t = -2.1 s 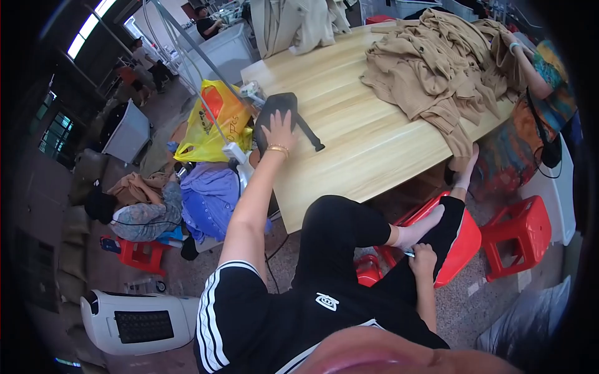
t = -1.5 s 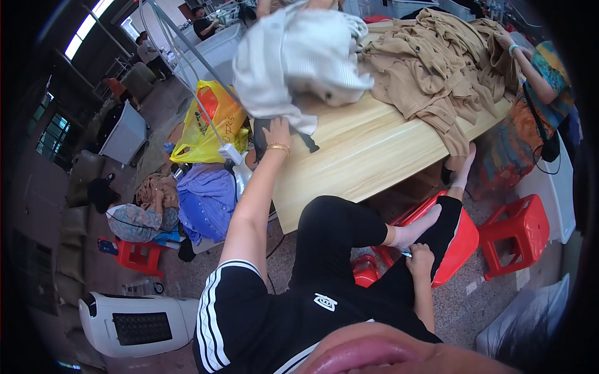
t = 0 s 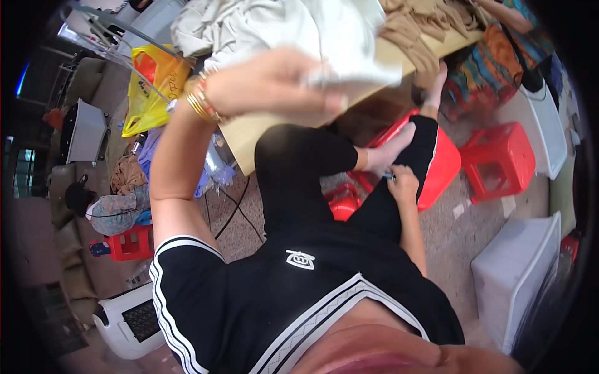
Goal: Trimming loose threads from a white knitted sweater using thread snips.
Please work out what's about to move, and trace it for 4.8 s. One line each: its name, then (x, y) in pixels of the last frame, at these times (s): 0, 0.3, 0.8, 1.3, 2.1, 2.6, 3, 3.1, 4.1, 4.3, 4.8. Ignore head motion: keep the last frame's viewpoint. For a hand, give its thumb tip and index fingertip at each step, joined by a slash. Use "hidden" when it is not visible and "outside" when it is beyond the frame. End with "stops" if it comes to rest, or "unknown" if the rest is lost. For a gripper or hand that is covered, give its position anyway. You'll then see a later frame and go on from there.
white knitted sweater with buttons: (314, 42) (315, 102) (313, 86) (294, 59) (260, 59) (310, 77) (306, 101) (306, 111) (283, 128) (285, 129) (284, 119)
metal thread snips: (388, 175) (390, 174) (401, 175) hidden hidden hidden hidden hidden (307, 93) (306, 104) (312, 87)
left hand: (335, 113)/(327, 114) (279, 85)/(290, 82) (305, 63)/(300, 64) (316, 193)/(318, 179) (281, 73)/(265, 49) (255, 83)/(257, 71) (231, 153)/(246, 118) (271, 110)/(273, 99) (268, 109)/(264, 100) (273, 114)/(270, 105) (273, 107)/(273, 103)
right hand: (392, 176)/(391, 170) (393, 174)/(392, 168) (393, 171)/(395, 165) (311, 92)/(311, 69) (308, 153)/(306, 136) (408, 97)/(404, 80) (371, 39)/(364, 31) (395, 52)/(392, 40) (287, 97)/(283, 83) (286, 105)/(279, 89) (288, 96)/(288, 93)

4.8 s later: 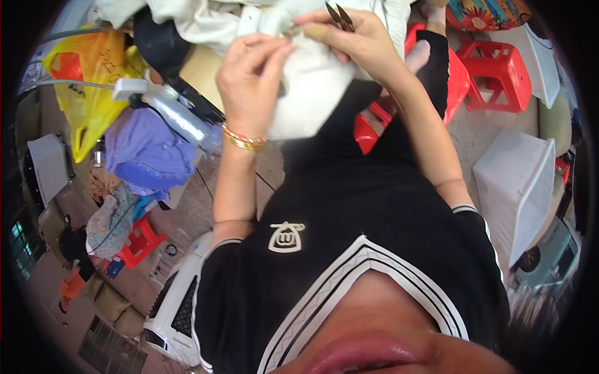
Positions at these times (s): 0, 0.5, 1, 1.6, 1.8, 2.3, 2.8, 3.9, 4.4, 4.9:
white knitted sweater with buttons: (309, 65) (352, 33) (326, 63) (322, 79) (321, 81) (311, 97) (306, 108) stops
metal thread snips: (341, 19) (350, 44) (359, 29) (337, 44) (328, 45) (325, 64) (321, 85) (313, 84) (318, 93) (326, 83)
left hand: (291, 52)/(288, 47) (303, 58)/(298, 56) (306, 47)/(302, 43) (295, 41)/(293, 40) (296, 44)/(292, 43) (270, 34)/(272, 31) (274, 90)/(279, 70) (244, 93)/(240, 84) (290, 109)/(282, 96) (253, 98)/(248, 85)
right hand: (310, 34)/(302, 29) (324, 51)/(312, 42) (333, 42)/(322, 32) (337, 52)/(335, 31) (332, 52)/(332, 34) (342, 46)/(341, 29) (330, 95)/(322, 69) (317, 96)/(304, 71) (320, 102)/(298, 80) (320, 89)/(301, 76)

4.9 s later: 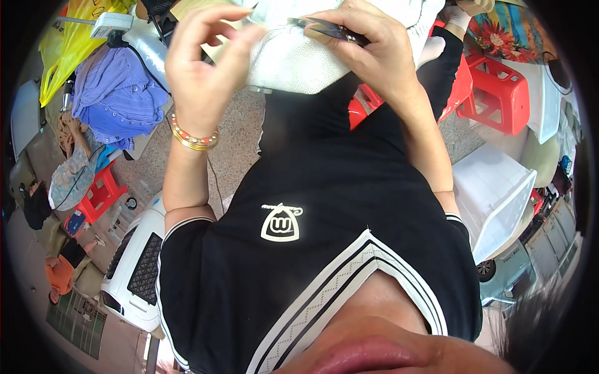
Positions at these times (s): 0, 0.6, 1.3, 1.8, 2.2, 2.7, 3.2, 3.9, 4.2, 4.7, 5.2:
white knitted sweater with buttons: (299, 51) (312, 50) (309, 43) (313, 38) (317, 43) (324, 4) outside (364, 39) (328, 38) (325, 52) (327, 51)
metal thread snips: (337, 32) (347, 23) (340, 35) (346, 25) (347, 28) (342, 19) (344, 45) (397, 36) (421, 34) (362, 41) (365, 29)
left hand: (241, 29)/(238, 13) (291, 25)/(290, 16) (278, 9)/(277, 2) (290, 4)/outside (300, 11)/(295, 3) (266, 14)/outside (279, 96)/(261, 67) (271, 75)/(287, 23) (294, 56)/(292, 29) (304, 39)/(302, 31) (308, 22)/(307, 16)
right hand: (327, 37)/(309, 15) (327, 34)/(318, 14) (339, 41)/(338, 5) (340, 36)/(342, 7) (344, 40)/(341, 13) (339, 38)/(341, 8) (333, 56)/(339, 30) (423, 13)/(433, 6) (392, 29)/outside (348, 40)/(341, 14) (342, 31)/(340, 12)

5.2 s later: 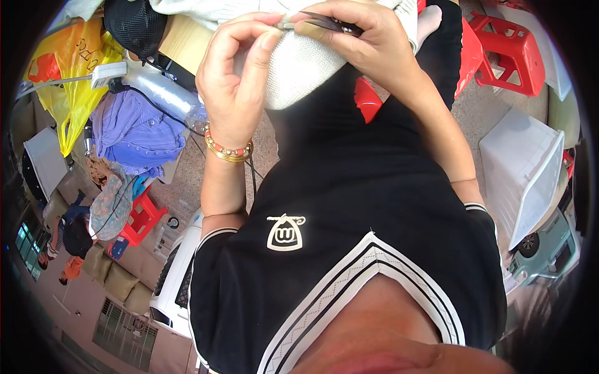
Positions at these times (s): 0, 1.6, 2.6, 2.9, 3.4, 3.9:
white knitted sweater with buttons: (301, 58) (291, 59) (309, 42) (301, 41) (296, 2) outside
metal thread snips: (332, 24) (300, 36) outside (395, 6) (340, 16) (369, 47)
left hand: (273, 35)/(271, 30) (279, 52)/(275, 47) (248, 88)/(250, 39) (277, 70)/(268, 39) (275, 36)/(273, 25) (283, 46)/(280, 37)
right hand: (311, 33)/(301, 15) (313, 46)/(306, 21) outside (359, 5)/outside (326, 25)/(313, 10) (343, 55)/(331, 32)

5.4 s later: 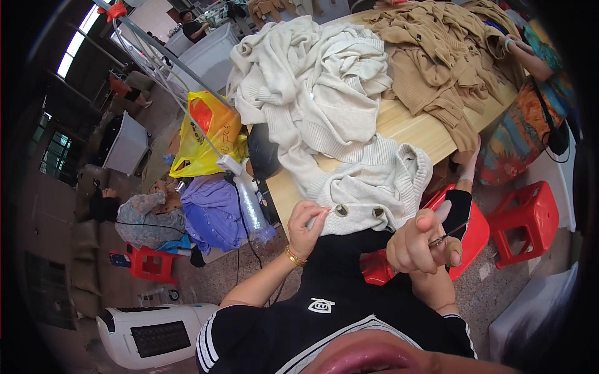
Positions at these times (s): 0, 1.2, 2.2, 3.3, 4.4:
metal thread snips: (447, 235) (527, 245) (404, 223) (402, 223) (540, 270)
right hand: (458, 269)/(408, 220) (534, 268)/(541, 267) (408, 231)/(375, 230) (406, 226)/(377, 229) (532, 304)/(558, 241)

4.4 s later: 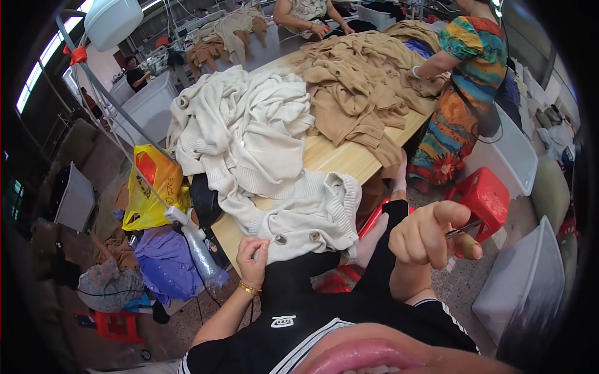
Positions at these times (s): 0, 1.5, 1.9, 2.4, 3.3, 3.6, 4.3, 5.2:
metal thread snips: (462, 228) (387, 231) (381, 238) (377, 241) (376, 243) (376, 239) (375, 242) (381, 242)
left hand: (266, 244)/(266, 243) (268, 242)/(267, 241) (267, 241)/(267, 241) (266, 241)/(266, 241) (267, 243)/(267, 242) (265, 241)/(264, 241) (265, 245)/(264, 244) (289, 246)/(284, 250)
right hand: (476, 259)/(463, 199) (386, 226)/(377, 224) (374, 237)/(364, 235) (367, 242)/(360, 239) (367, 244)/(361, 240) (366, 243)/(361, 241) (367, 243)/(361, 240) (374, 242)/(368, 239)

